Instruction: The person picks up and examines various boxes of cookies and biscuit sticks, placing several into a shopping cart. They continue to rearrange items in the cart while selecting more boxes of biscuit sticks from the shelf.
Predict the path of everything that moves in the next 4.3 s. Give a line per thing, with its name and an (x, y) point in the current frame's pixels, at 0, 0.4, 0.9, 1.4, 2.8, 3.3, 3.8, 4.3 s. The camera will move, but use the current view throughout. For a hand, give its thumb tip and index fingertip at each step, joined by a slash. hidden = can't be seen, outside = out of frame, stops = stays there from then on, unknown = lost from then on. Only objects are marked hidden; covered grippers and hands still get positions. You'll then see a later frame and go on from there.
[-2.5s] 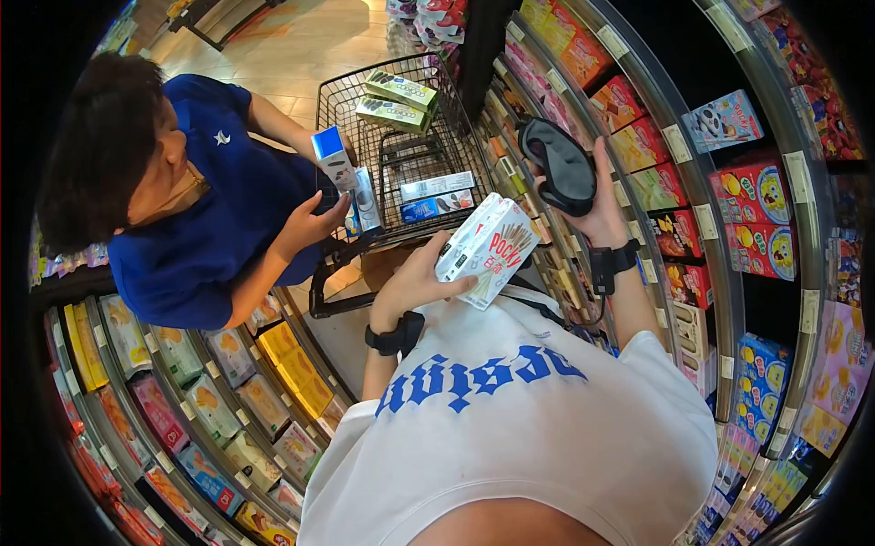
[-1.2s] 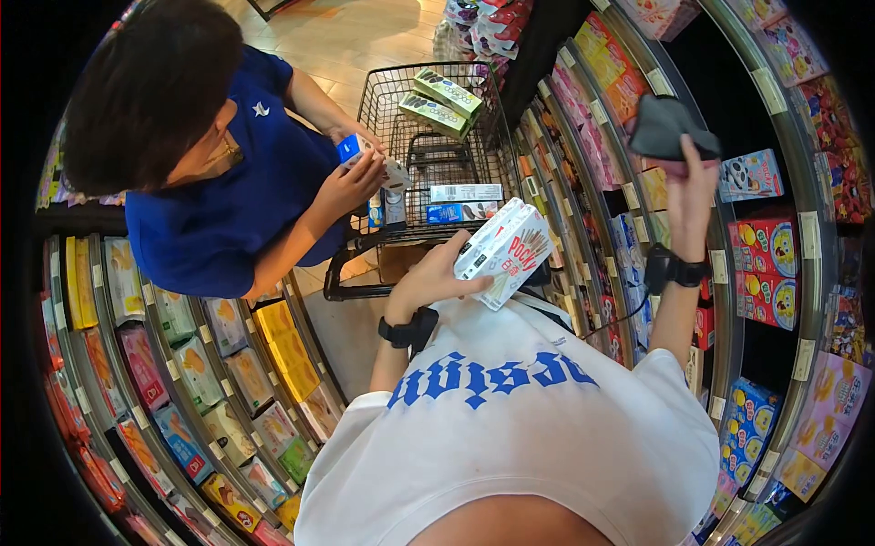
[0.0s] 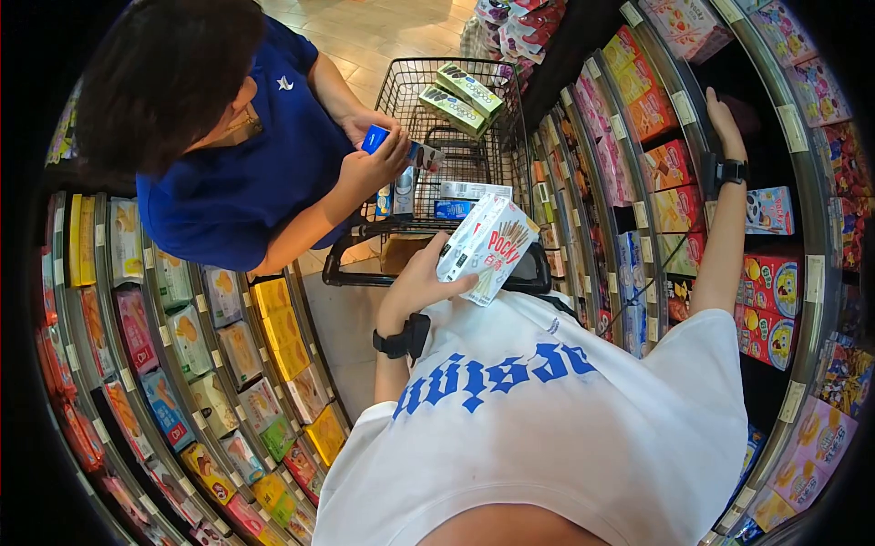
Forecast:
white Pocky box: (498, 250) (501, 252) (503, 256) (497, 260) (522, 226) (578, 211) (550, 232) (571, 239)
white Pocky box: (463, 235) (469, 236) (472, 238) (469, 240) (482, 212) (484, 201) (481, 205) (497, 197)
dark gray and pink cloth: (736, 113) (734, 113) (732, 108) (731, 107) (528, 296) (563, 281) (558, 293) (577, 309)
left hand: (475, 281)/(459, 255) (479, 283)/(463, 256) (480, 284)/(464, 258) (474, 285)/(460, 261) (500, 269)/(485, 221) (474, 221)/(470, 204) (483, 253)/(470, 204) (504, 256)/(490, 206)
right hand: (707, 87)/(707, 108) (709, 90)/(708, 110) (709, 87)/(712, 102) (713, 99)/(707, 106) (519, 248)/(516, 235) (571, 234)/(570, 219) (537, 258)/(542, 232) (556, 261)/(556, 235)

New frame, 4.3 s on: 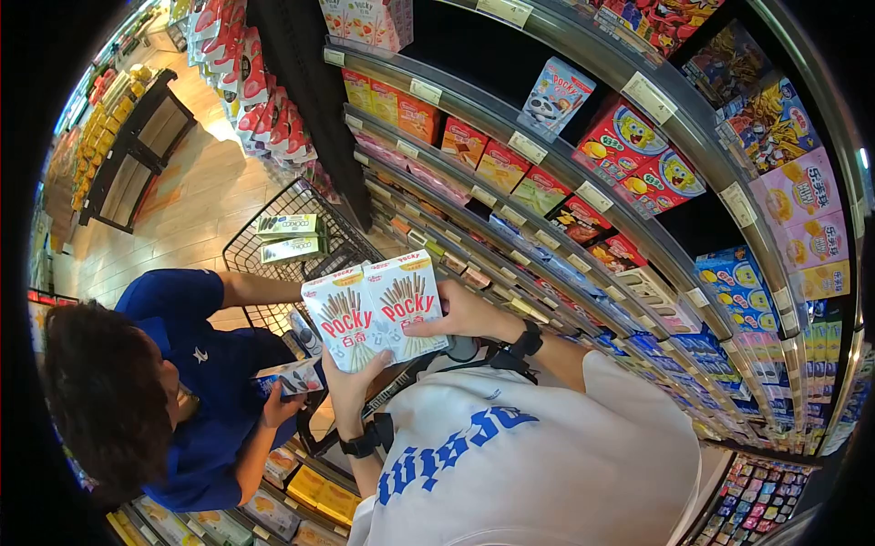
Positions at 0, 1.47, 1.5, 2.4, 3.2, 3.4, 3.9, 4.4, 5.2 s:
white Pocky box: (409, 304) (419, 289) (420, 289) (429, 333) (423, 341) (425, 343) (437, 137) (435, 78) (445, 68)
white Pocky box: (344, 318) (354, 298) (355, 299) (378, 319) (367, 326) (364, 328) (392, 115) (395, 50) (396, 41)
dark gray and pink cloth: (462, 347) (441, 349) (441, 350) (455, 255) (431, 284) (432, 286) (473, 90) (464, 39) hidden
left hand: (385, 353)/(348, 326) (369, 347)/(340, 319) (370, 348)/(342, 319) (395, 356)/(374, 329) (396, 368)/(366, 324) (394, 369)/(367, 328) (385, 374)/(372, 341) (370, 385)/(358, 356) (366, 383)/(356, 354)
right hand: (410, 334)/(400, 309) (411, 312)/(408, 293) (412, 312)/(409, 293) (422, 313)/(411, 281) (406, 312)/(399, 288) (405, 315)/(403, 292) (440, 134)/(454, 109) (447, 66)/(453, 48) (440, 47)/(447, 26)

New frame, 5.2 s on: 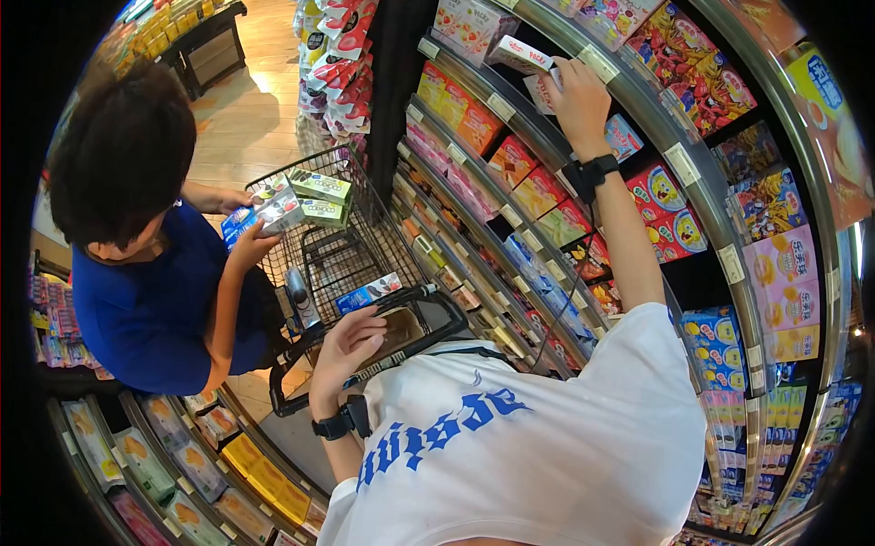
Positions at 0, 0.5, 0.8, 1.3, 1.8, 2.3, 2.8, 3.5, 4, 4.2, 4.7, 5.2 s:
white Pocky box: (541, 93) hidden hidden hidden hidden hidden (555, 102) (550, 129) (437, 318) (435, 301) (419, 285) (416, 279)
white Pocky box: (521, 56) (519, 62) (518, 63) (522, 66) (515, 72) stops
dark gray and pink cloth: hidden hidden hidden hidden hidden hidden hidden (592, 135) (474, 278) (486, 288) (456, 327) (456, 315)
left hand: (382, 339)/(376, 310) (382, 341)/(378, 311) (379, 343)/(376, 315) (382, 345)/(380, 318) (381, 349)/(379, 321) (384, 351)/(382, 321) (384, 349)/(383, 322) (385, 341)/(381, 312) (426, 350)/(422, 327) (424, 337)/(419, 312) (420, 319)/(411, 304) (347, 292)/(304, 273)
right hand: (544, 75)/(556, 62) (531, 68)/(549, 65) (534, 59)/(551, 59) (543, 62)/(556, 64) (536, 69)/(551, 66) (540, 73)/(556, 48) (547, 84)/(561, 61) (563, 118)/(577, 91) (446, 303)/(430, 269) (469, 280)/(459, 251) (432, 317)/(424, 296) (433, 301)/(430, 283)

